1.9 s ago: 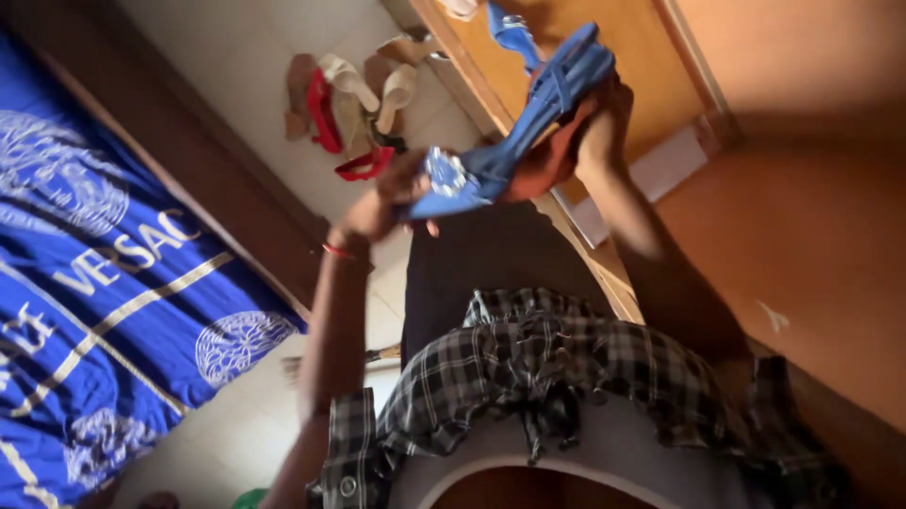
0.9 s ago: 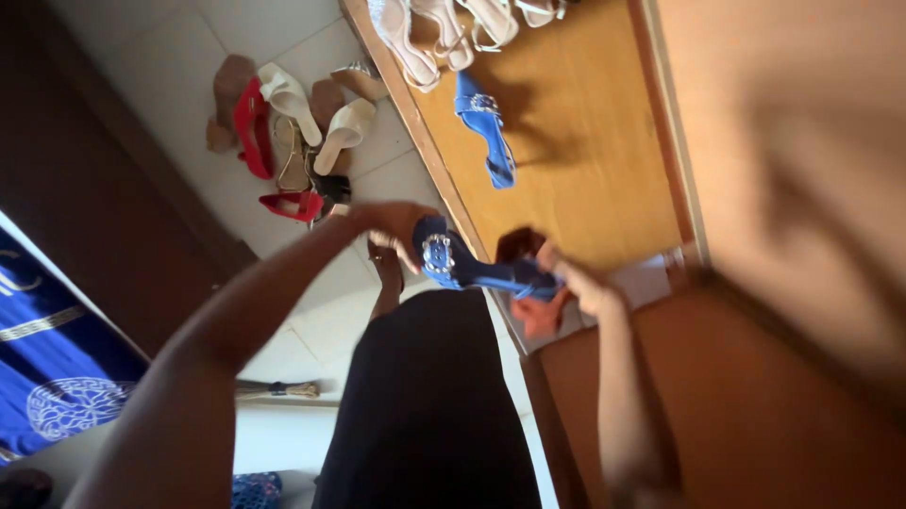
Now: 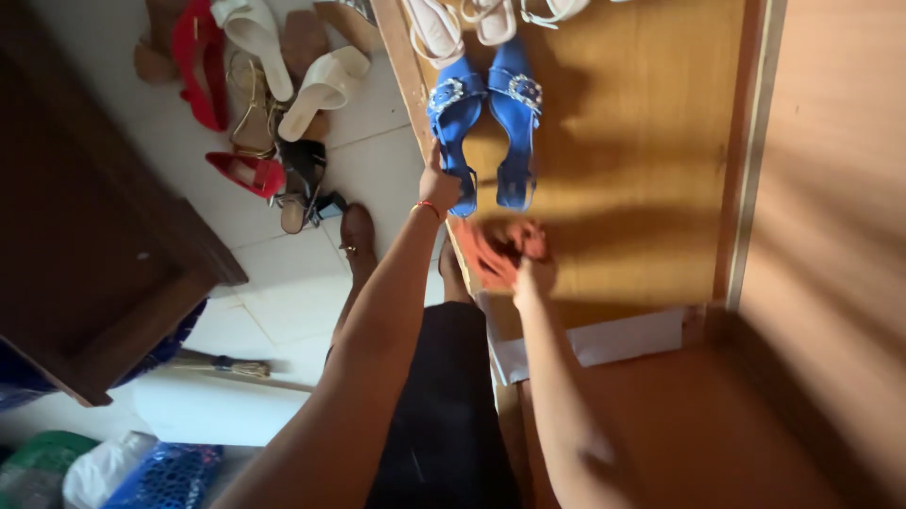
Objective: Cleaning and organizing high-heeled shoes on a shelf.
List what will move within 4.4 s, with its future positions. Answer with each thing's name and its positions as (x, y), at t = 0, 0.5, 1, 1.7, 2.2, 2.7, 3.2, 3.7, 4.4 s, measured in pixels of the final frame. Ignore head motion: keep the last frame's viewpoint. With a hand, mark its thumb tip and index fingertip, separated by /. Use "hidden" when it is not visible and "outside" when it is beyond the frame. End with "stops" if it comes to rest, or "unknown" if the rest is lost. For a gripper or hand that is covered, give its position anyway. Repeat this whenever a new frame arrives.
blue slingback heel with jeweled buckle: (454, 130) (447, 126) (440, 139) (425, 171) stops
blue slingback heel with jeweled buckle: (517, 122) (503, 109) (525, 116) (484, 164) stops
rust-orange cloth: (498, 249) (493, 213) (532, 223) (403, 244) (230, 279) (298, 275) (209, 386) outside hidden
red pointed pump: (246, 173) (246, 173) (246, 173) (246, 173) (240, 204) (248, 202) (96, 287) outside outside
left hand: (458, 177)/(435, 139) (450, 188)/(439, 144) (464, 193)/(441, 150) (270, 247)/(272, 236) (250, 221)/(239, 211) (260, 226)/(245, 213) outside unknown
right hand: (530, 233)/(533, 233) (511, 186)/(529, 170) (545, 193)/(570, 184) (396, 227)/(428, 197) (223, 269)/(226, 237) (292, 271)/(296, 242) (205, 376)/(198, 339) outside unknown

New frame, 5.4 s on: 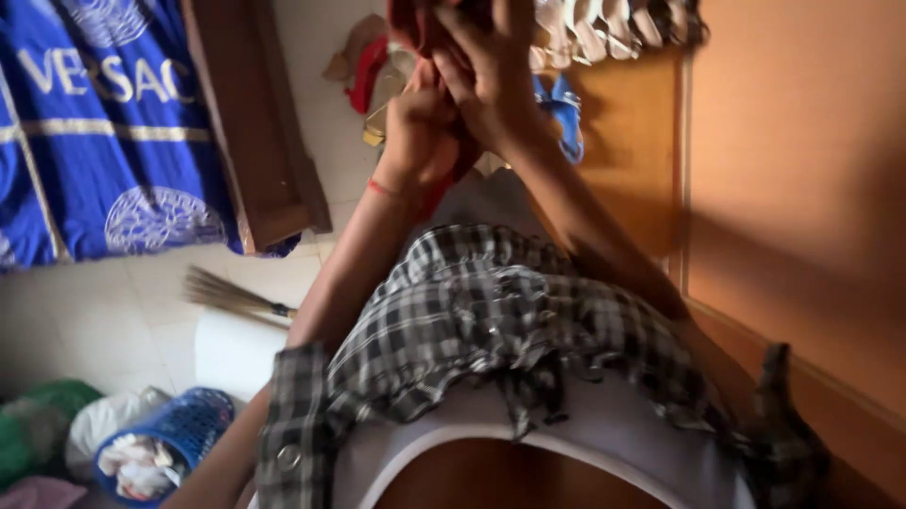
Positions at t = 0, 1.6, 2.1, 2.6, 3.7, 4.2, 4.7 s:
rust-orange cloth: (432, 25) (471, 134) (450, 90) (426, 180) (536, 115) (491, 148) (359, 103)
red pointed pump: (442, 170) (341, 83) (383, 52) (263, 8) (441, 42) (320, 74) (320, 8)
left hand: (448, 109)/(460, 28) (292, 92)/(299, 50) (350, 57)/outside outside (435, 103)/(320, 14) (252, 87)/(313, 28) (280, 21)/outside
right hand: (439, 39)/outside (474, 123)/(462, 86) outside (446, 178)/(431, 178) (563, 33)/(562, 13) (464, 98)/(456, 95) (376, 141)/(355, 92)

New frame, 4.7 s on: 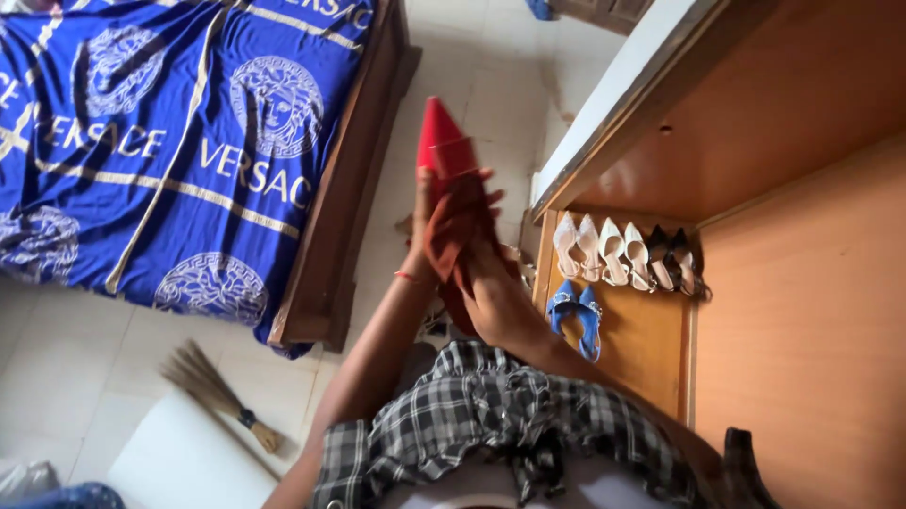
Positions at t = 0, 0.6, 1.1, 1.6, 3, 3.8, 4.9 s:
rust-orange cloth: (462, 238) (494, 276) (505, 268) (467, 291) (498, 245) (482, 200) (546, 301)
red pointed pump: (447, 177) (469, 195) (485, 240) (467, 199) (492, 249) (464, 238) (478, 251)
left hand: (421, 176)/(480, 172) (449, 189)/(484, 185) (467, 199)/(487, 207) (445, 161)/(487, 179) (472, 215)/(507, 223) (437, 203)/(477, 206) (451, 230)/(505, 235)
right hand: (462, 264)/(462, 230) (471, 193)/(471, 186) (480, 208)/(484, 203) (466, 277)/(461, 259) (485, 277)/(477, 264) (455, 204)/(456, 205) (546, 315)/(539, 301)

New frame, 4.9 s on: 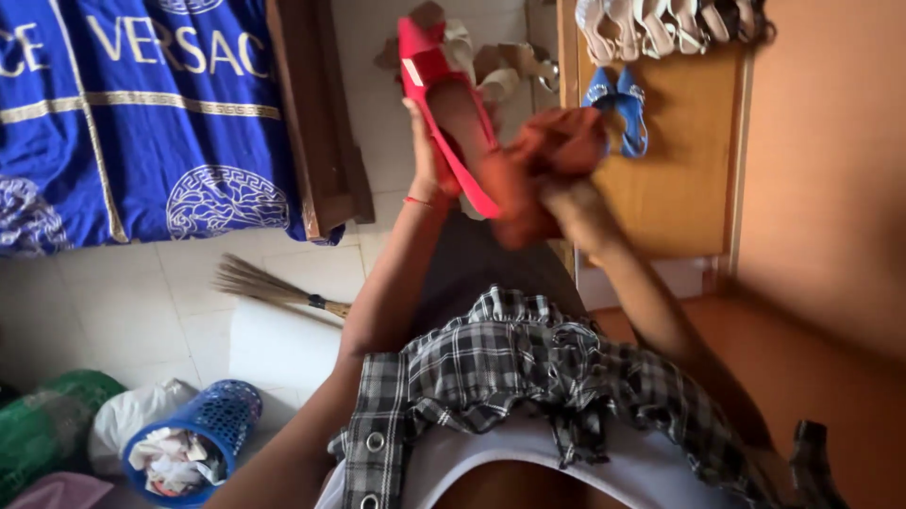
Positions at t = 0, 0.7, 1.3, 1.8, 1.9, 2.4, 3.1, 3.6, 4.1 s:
rust-orange cloth: (542, 163) (526, 211) (604, 165) (622, 122) (642, 102) (701, 135) (608, 105) (569, 162) (551, 225)
red pointed pump: (447, 120) (504, 126) (542, 119) (567, 178) (583, 172) (544, 146) (551, 171) (523, 112) (544, 181)
left hand: (405, 103)/(475, 88) (473, 100)/(517, 99) (527, 121)/(553, 134) (568, 167)/(589, 151) (575, 187)/(597, 164) (537, 165)/(540, 173) (539, 171)/(556, 150) (523, 139)/(516, 107) (541, 170)/(556, 187)
right hand: (545, 181)/(534, 164) (535, 214)/(530, 187) (643, 176)/(658, 151) (577, 147)/(611, 124) (625, 107)/(665, 90) (757, 100)/(794, 91) (609, 121)/(617, 128) (557, 173)/(568, 153) (544, 204)/(550, 183)

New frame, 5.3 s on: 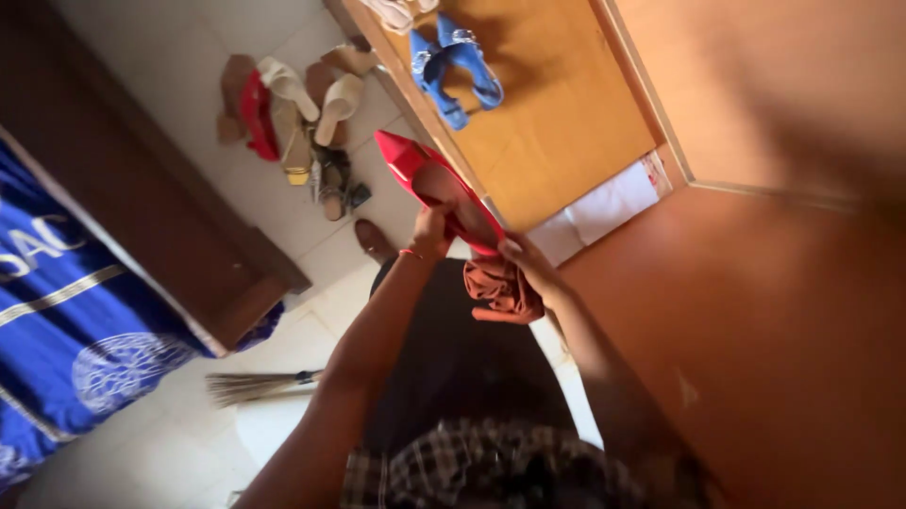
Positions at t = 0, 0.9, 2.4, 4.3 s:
rust-orange cloth: (503, 288) (552, 196) (356, 168) (299, 172)
red pointed pump: (442, 192) (540, 135) (531, 144) (531, 144)
red pointed pump: (258, 115) (258, 115) (258, 115) (298, 94)
left hand: (452, 198)/(451, 198) (529, 150)/(523, 150) (202, 202)/(173, 193) (251, 166)/(263, 166)
right hand: (502, 243)/(497, 233) (566, 170)/(563, 166) (350, 162)/(344, 155) (298, 159)/(285, 135)

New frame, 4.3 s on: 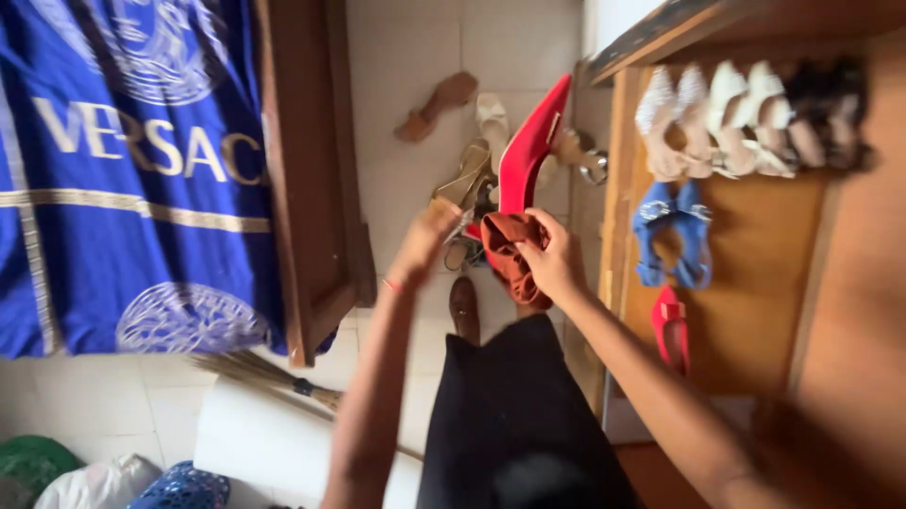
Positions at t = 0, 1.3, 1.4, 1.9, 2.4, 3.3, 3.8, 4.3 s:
rust-orange cloth: (512, 254) outside outside outside outside outside outside outside
red pointed pump: (527, 153) (700, 347) (756, 332) (811, 377) (794, 280) (874, 300) (905, 299) (797, 255)
left hand: (451, 208)/(456, 211) (653, 392)/(656, 399) (670, 410)/(693, 415) (805, 489)/(864, 498) (740, 413)/(789, 405) (779, 425)/(849, 430) (816, 421)/(842, 429) (754, 378)/(829, 378)
right hand: (520, 240)/(527, 209) outside outside outside (899, 443)/outside outside outside outside

